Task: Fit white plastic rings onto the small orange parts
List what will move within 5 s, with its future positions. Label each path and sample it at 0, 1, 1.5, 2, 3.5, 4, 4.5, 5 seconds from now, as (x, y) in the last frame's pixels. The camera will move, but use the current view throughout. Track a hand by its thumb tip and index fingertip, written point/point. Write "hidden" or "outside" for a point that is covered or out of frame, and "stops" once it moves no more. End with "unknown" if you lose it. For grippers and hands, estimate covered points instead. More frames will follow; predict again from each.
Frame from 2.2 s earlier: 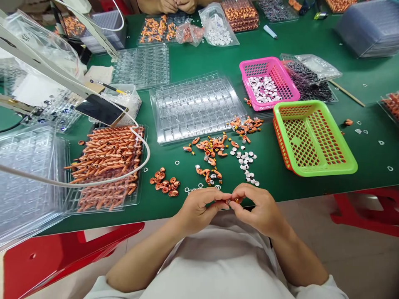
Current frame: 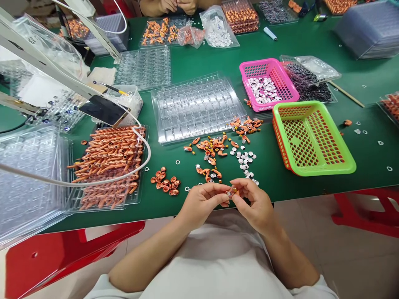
small orange plastic part: (232, 192) hidden hidden (238, 198) (236, 193) (234, 194) (226, 192) (228, 192)

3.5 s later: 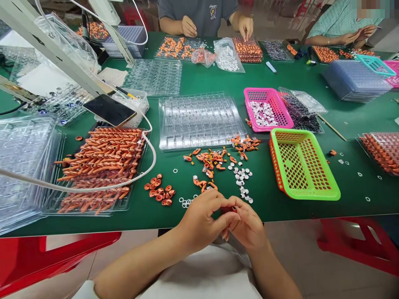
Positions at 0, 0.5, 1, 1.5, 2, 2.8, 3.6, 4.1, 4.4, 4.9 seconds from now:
small orange plastic part: (232, 210) (230, 210) (223, 207) (224, 208) (225, 210) (227, 209) (222, 238) (222, 232) (223, 211) (225, 209)
left hand: (235, 212)/(237, 210) (233, 214)/(234, 210) (227, 211)/(226, 206) (227, 210)/(226, 206) (227, 212)/(226, 210) (226, 213)/(228, 207) (223, 243)/(223, 233) (224, 237)/(224, 229) (224, 216)/(225, 211) (227, 211)/(226, 208)
right hand: (236, 206)/(229, 212) (234, 206)/(228, 210) (227, 208)/(226, 210) (229, 204)/(227, 204) (230, 205)/(227, 205) (229, 211)/(229, 212) (226, 237)/(224, 239) (224, 231)/(223, 234) (227, 213)/(224, 210) (231, 211)/(223, 201)

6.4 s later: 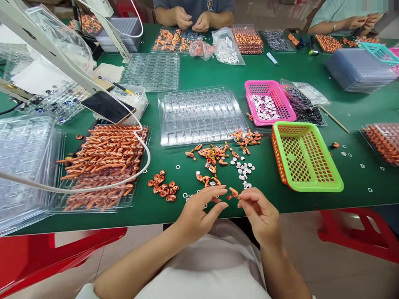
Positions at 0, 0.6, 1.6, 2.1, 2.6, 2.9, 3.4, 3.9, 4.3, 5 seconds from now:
small orange plastic part: (234, 193) (229, 205) (236, 196) (235, 196) (232, 197) (233, 197) (233, 196) (231, 198) (231, 204) (228, 206)
left hand: (224, 204)/(229, 194) (230, 211)/(232, 205) (237, 196)/(239, 191) (237, 199)/(237, 191) (235, 198)/(236, 192) (236, 199)/(238, 192) (233, 200)/(236, 193) (232, 200)/(236, 193) (232, 204)/(238, 199) (229, 203)/(233, 198)
right hand: (243, 201)/(240, 200) (238, 206)/(234, 204) (243, 200)/(241, 199) (241, 202)/(240, 201) (238, 204)/(235, 204) (240, 203)/(236, 203) (239, 201)/(237, 201) (238, 203)/(233, 200) (235, 201)/(234, 204) (232, 203)/(233, 207)

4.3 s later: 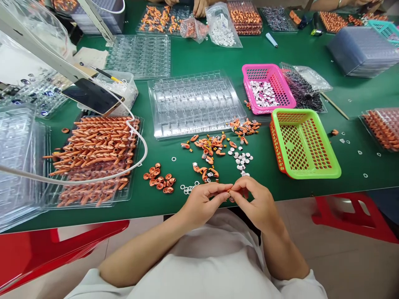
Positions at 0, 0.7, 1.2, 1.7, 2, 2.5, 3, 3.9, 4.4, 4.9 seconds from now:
small orange plastic part: (229, 194) (226, 196) (227, 196) (225, 194) (224, 189) (228, 186) (228, 189) (235, 183) (231, 190) (231, 203)
left hand: (230, 194)/(236, 189) (227, 193)/(231, 188) (226, 193)/(232, 188) (224, 194)/(232, 192) (225, 187)/(227, 184) (226, 186)/(230, 182) (227, 186)/(230, 181) (228, 191)/(237, 181) (234, 197)/(235, 192) (230, 204)/(233, 202)
right hand: (233, 191)/(232, 194) (231, 193)/(231, 196) (232, 193)/(232, 198) (231, 194)/(230, 198) (229, 200)/(224, 195) (232, 195)/(229, 192) (230, 190)/(231, 186) (233, 194)/(235, 186) unknown

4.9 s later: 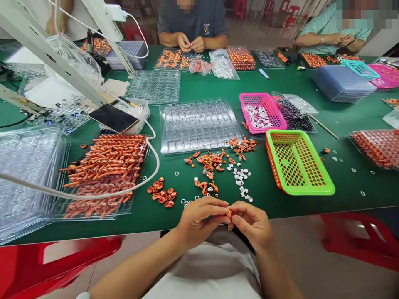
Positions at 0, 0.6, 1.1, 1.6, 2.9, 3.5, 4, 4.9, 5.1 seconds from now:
small orange plastic part: (229, 217) (229, 218) (229, 215) (227, 212) (224, 204) (224, 203) (225, 207) stops
left hand: (228, 218)/(232, 215) (225, 217)/(231, 216) (222, 214)/(229, 214) (222, 213)/(231, 210) (226, 208)/(225, 204) (224, 206)/(224, 204) (224, 209)/(225, 206) (220, 210)/(224, 206) (218, 211)/(223, 207)
right hand: (233, 217)/(228, 212) (233, 219)/(228, 214) (231, 215)/(228, 211) (230, 214)/(226, 211) (228, 211)/(225, 208) (229, 209)/(226, 207) (228, 211)/(226, 205) stops

